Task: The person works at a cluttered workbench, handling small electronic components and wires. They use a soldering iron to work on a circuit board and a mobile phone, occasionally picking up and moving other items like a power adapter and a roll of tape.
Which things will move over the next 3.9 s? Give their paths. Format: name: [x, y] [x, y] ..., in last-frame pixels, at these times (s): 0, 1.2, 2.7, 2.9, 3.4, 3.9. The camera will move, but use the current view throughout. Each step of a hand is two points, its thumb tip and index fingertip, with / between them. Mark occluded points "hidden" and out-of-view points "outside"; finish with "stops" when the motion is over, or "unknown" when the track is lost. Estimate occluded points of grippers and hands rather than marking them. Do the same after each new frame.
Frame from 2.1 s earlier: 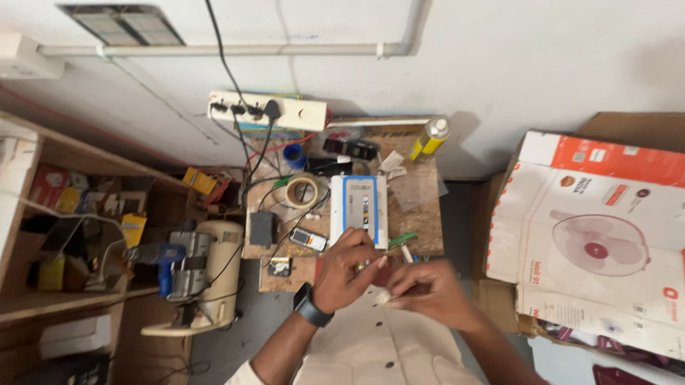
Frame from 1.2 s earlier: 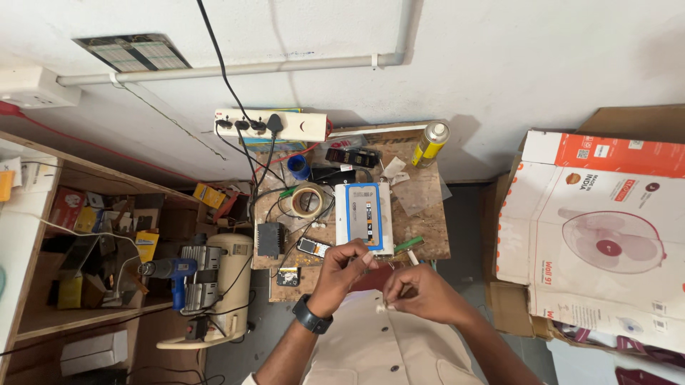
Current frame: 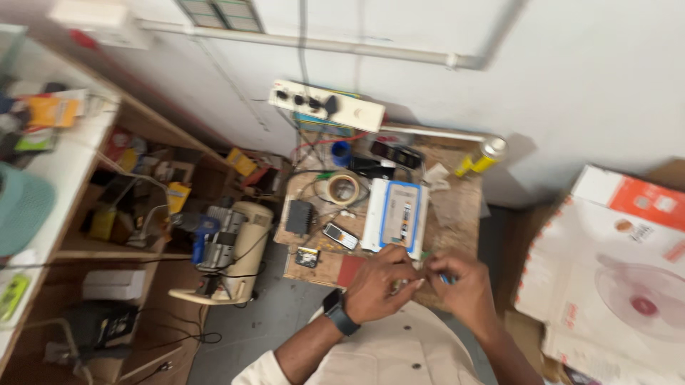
small white tape wad wire grip: hidden [441, 268] [418, 275] [424, 271] [439, 257] [418, 261]
left hand: [416, 284]/[414, 282] [421, 284]/[412, 281] [412, 288]/[419, 244] [407, 268]/[417, 262] [407, 262]/[405, 275] [402, 272]/[408, 266]
right hand: [431, 273]/[435, 269] [441, 271]/[433, 266] [430, 272]/[423, 270] [436, 269]/[430, 267] [451, 258]/[445, 255] [403, 271]/[408, 252]

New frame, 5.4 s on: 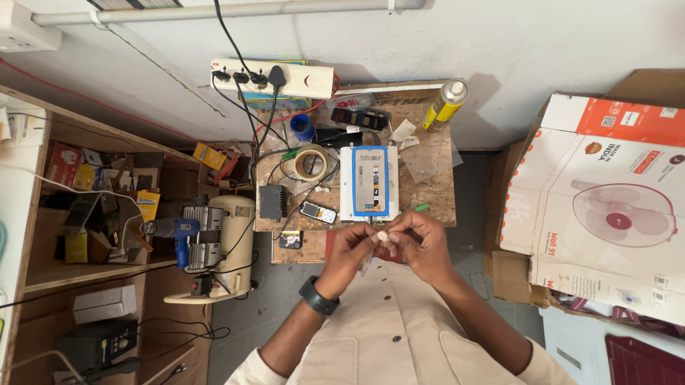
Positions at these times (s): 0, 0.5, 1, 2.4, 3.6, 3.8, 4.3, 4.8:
small green and red spool of cutting wire: [365, 261] hidden hidden [364, 256] [379, 277] [376, 280] [383, 282] [373, 277]
small white tape wad wire grip: [382, 235] [394, 233] [405, 230] [382, 255] [394, 237] hidden hidden hidden
left hand: [378, 235]/[381, 243] [381, 254]/[378, 253] [378, 243]/[374, 254] [371, 253]/[368, 250] [391, 286]/[397, 269] [385, 282]/[378, 275] [394, 291]/[398, 279] [386, 278]/[386, 271]
right hand: [390, 231]/[392, 236] [390, 256]/[391, 253] [405, 239]/[405, 229] [389, 253]/[390, 255] [403, 241]/[403, 240] [392, 276]/[394, 273] [403, 258]/[395, 254] [396, 271]/[394, 268]

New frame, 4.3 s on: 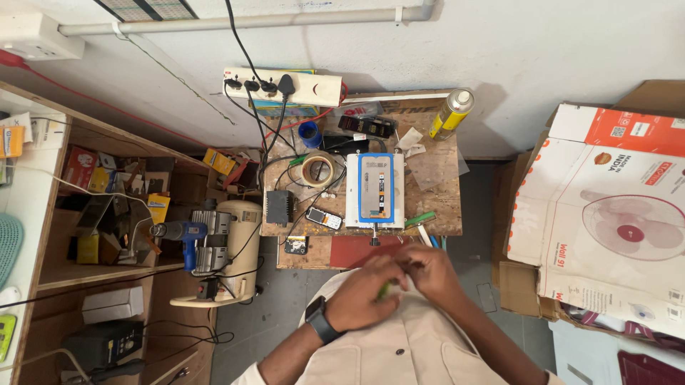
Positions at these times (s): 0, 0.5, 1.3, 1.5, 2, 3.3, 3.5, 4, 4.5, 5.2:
small green and red spool of cutting wire: [385, 289] [375, 284] [370, 294] [354, 264] [355, 261] [374, 270] [369, 267] [355, 258] hidden hidden
small white tape wad wire grip: hidden hidden [385, 247] [380, 301] [387, 295] [393, 281] [394, 279] [380, 287] [439, 243] [441, 209]
left hand: [396, 298]/[400, 285] [388, 285]/[388, 277] [370, 311]/[394, 282] [372, 270]/[369, 269] [379, 267]/[375, 267] [386, 281]/[381, 275] [381, 265]/[381, 271] [367, 268]/[366, 264] [374, 231]/[370, 230] [336, 156]/[354, 147]
right hand: [405, 265]/[398, 261] [399, 278]/[397, 275] [399, 253]/[400, 250] [389, 301]/[395, 295] [397, 298]/[404, 290] [392, 275]/[393, 270] [409, 282]/[411, 277] [384, 291]/[378, 236] [436, 259]/[436, 261] [443, 210]/[437, 198]

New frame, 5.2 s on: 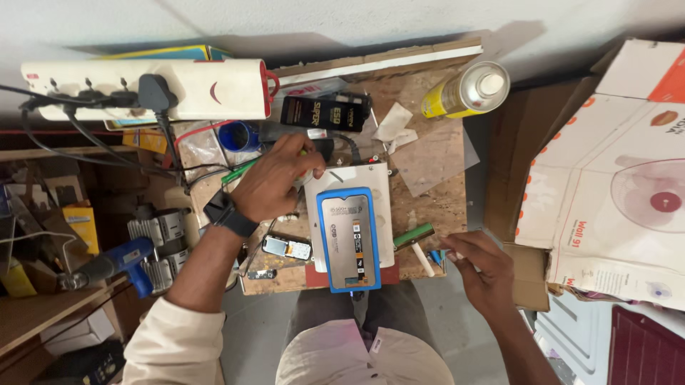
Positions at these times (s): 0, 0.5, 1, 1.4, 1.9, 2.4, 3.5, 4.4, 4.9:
small green and red spool of cutting wire: hidden hidden [301, 169] [288, 185] [223, 187] hidden hidden [258, 311] [295, 301]
small white tape wad wire grip: [451, 253] [444, 261] [442, 258] [444, 286] [456, 296] [467, 307] [520, 193] [470, 202] [539, 186]
left hand: [288, 190]/[314, 175] [294, 187]/[316, 171] [320, 173]/[312, 167] [306, 195]/[303, 184] [238, 185]/[254, 169] [292, 208]/[322, 191] [307, 241]/[315, 213] [280, 297]/[273, 267] [308, 290]/[303, 250]
right hand: [452, 252]/[445, 238] [445, 262]/[432, 241] [450, 262]/[430, 238] [442, 287]/[429, 271] [413, 254]/[394, 236] [459, 303]/[451, 288] [507, 192]/[501, 194] [464, 205]/[456, 197] [526, 188]/[522, 185]

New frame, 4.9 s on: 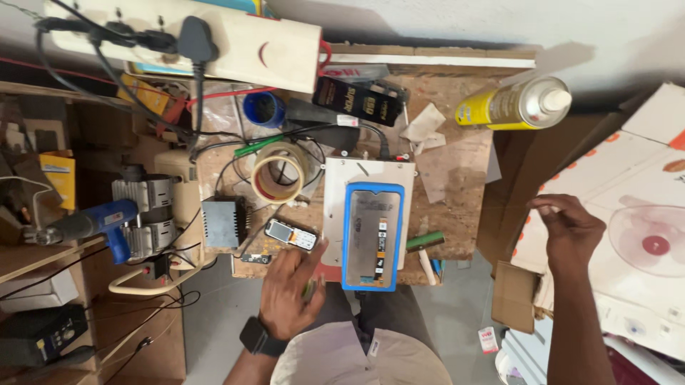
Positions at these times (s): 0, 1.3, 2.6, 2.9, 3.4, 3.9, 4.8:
small white tape wad wire grip: [552, 209] [574, 298] [505, 358] [524, 349] [498, 321] [456, 251] [639, 159]
left hand: [322, 279]/[324, 238] [313, 225]/[345, 209] [300, 220]/[334, 204] [311, 219]/[348, 206] [253, 219]/[289, 205] [197, 263]/[214, 240] [338, 258]/[351, 217]
right hand: [539, 208]/[536, 205] [557, 295]/[557, 288] [489, 353]/[491, 346] [512, 342]/[512, 336] [486, 316]/[487, 306] [443, 248]/[444, 241] [625, 170]/[622, 166]

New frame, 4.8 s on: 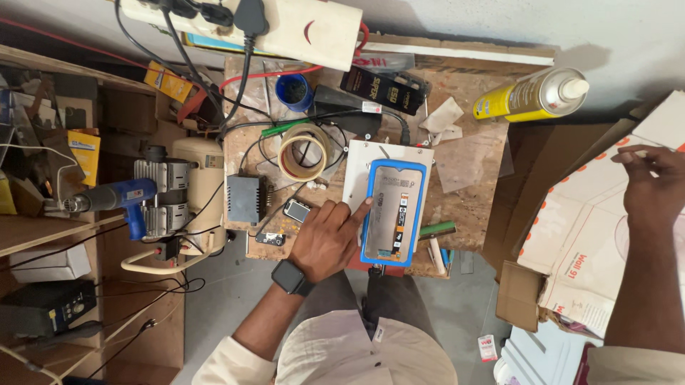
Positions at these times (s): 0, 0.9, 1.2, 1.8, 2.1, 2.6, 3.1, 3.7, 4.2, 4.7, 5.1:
small white tape wad wire grip: [639, 155] [502, 178] [462, 188] [435, 197] [457, 202] [589, 263] [563, 266] [430, 211] [454, 261] [554, 363] [562, 351]
left hand: [353, 237]/[368, 196] [293, 325]/[297, 294] [268, 344]/[271, 314] [234, 350]/[237, 313] [226, 307]/[229, 277] [301, 224]/[325, 207] [274, 205]/[310, 191] [143, 203]/[167, 176] [197, 198]/[219, 169] [304, 204]/[338, 194] [311, 203]/[347, 191]
right hand: [625, 166]/[622, 162] [494, 182]/[489, 174] [460, 192]/[452, 183] [427, 201]/[425, 194] [449, 202]/[450, 195] [578, 258]/[579, 258] [553, 263]/[555, 262] [420, 211]/[423, 203] [447, 263]/[452, 257] [537, 357]/[542, 356] [546, 347]/[548, 342]

